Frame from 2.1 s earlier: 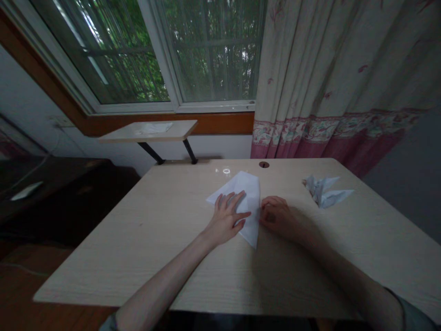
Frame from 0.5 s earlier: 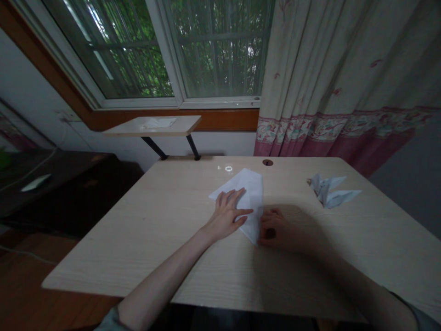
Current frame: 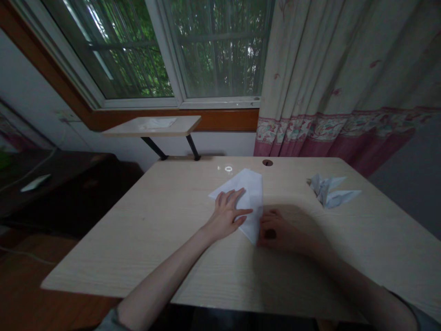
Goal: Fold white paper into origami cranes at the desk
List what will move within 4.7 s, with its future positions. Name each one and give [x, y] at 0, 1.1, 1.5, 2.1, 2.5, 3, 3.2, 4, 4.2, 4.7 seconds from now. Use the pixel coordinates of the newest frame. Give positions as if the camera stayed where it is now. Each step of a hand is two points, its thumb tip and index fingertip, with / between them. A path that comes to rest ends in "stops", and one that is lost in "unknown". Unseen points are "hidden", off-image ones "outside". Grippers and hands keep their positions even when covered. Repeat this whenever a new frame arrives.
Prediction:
left hand: [244, 217]/[253, 212] [246, 220]/[254, 217] [253, 235]/[256, 222] [254, 242]/[256, 219] [248, 218]/[248, 214] [241, 205]/[242, 201] [240, 204]/[239, 200] [235, 198]/[233, 192] [238, 203]/[234, 188] [244, 221]/[257, 214]
right hand: [259, 241]/[262, 243] [275, 206]/[266, 203] [278, 209]/[266, 205] [273, 213]/[265, 208] [270, 213]/[263, 211] [263, 214]/[261, 215] [265, 210]/[263, 213] [268, 206]/[268, 210] stops

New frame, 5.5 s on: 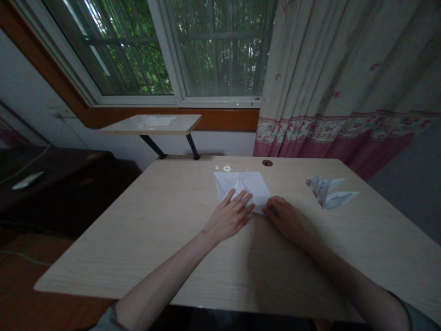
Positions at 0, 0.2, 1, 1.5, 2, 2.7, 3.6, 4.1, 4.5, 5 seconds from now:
white origami paper: [245, 190] [245, 189] [248, 187] [249, 187] [255, 191] [262, 196] stops
left hand: [249, 219]/[255, 207] [248, 217]/[252, 207] [243, 213]/[248, 205] [241, 214]/[248, 207] [241, 215]/[251, 210] [240, 219]/[254, 213] [239, 216]/[246, 214] [244, 211]/[243, 211] [244, 209]/[241, 207] [242, 211]/[239, 211]
right hand: [267, 208]/[267, 212] [267, 209]/[263, 205] [267, 215]/[255, 205] [266, 216]/[255, 209] [263, 223]/[258, 217] [267, 219]/[257, 215] [267, 217]/[255, 213] stops

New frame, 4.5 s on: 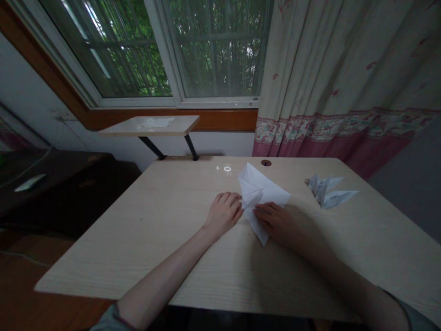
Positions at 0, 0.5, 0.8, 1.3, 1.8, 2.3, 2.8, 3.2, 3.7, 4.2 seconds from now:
left hand: [242, 209]/[240, 207] [241, 211]/[237, 211] [242, 214]/[236, 212] [246, 220]/[237, 217] [251, 227]/[240, 218] [256, 237]/[248, 215] [262, 244]/[252, 218] [242, 208]/[241, 200] [237, 204]/[238, 189] [240, 206]/[241, 203]

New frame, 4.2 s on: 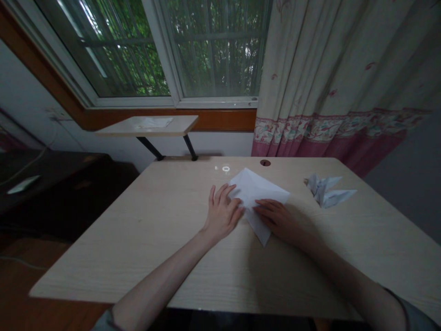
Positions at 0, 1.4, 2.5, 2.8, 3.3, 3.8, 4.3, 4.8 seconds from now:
white origami paper: [255, 198] [251, 196] [247, 191] [247, 191] [247, 191] [250, 193] [252, 194] [254, 195]
left hand: [240, 207]/[241, 203] [240, 212]/[242, 202] [251, 227]/[249, 209] [249, 227]/[249, 212] [239, 218]/[244, 215] [234, 218]/[239, 217] [237, 218]/[239, 218] [241, 210]/[240, 215]
right hand: [263, 216]/[253, 210] [275, 205]/[264, 197] [267, 212]/[259, 207] [266, 212]/[259, 208] [266, 211]/[261, 208] [273, 209]/[268, 206] [272, 197]/[281, 206] [273, 197]/[274, 190]

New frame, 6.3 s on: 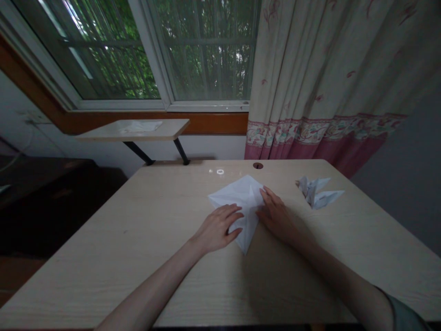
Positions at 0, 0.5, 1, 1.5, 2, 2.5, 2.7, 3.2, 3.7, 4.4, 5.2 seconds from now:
right hand: [261, 210]/[261, 190] [259, 211]/[259, 190] [260, 210]/[258, 191] [262, 209]/[260, 208] [261, 209]/[260, 211] [260, 210]/[259, 213] [260, 211]/[259, 214] [257, 214]/[261, 219] [257, 221]/[258, 224] [254, 231]/[259, 235] [254, 245]/[259, 246]

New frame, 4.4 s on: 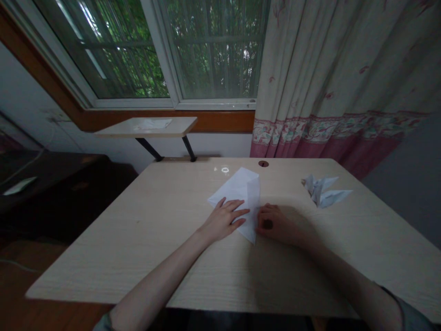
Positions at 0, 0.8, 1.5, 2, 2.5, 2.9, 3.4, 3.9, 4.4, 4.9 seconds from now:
right hand: [258, 227]/[263, 231] [258, 241]/[263, 241] [260, 214]/[259, 219] [264, 207]/[261, 213] [264, 208]/[259, 209] [270, 207]/[260, 202] [269, 206]/[263, 206] [268, 204]/[263, 205] [267, 204]/[263, 209] [264, 206]/[263, 211]

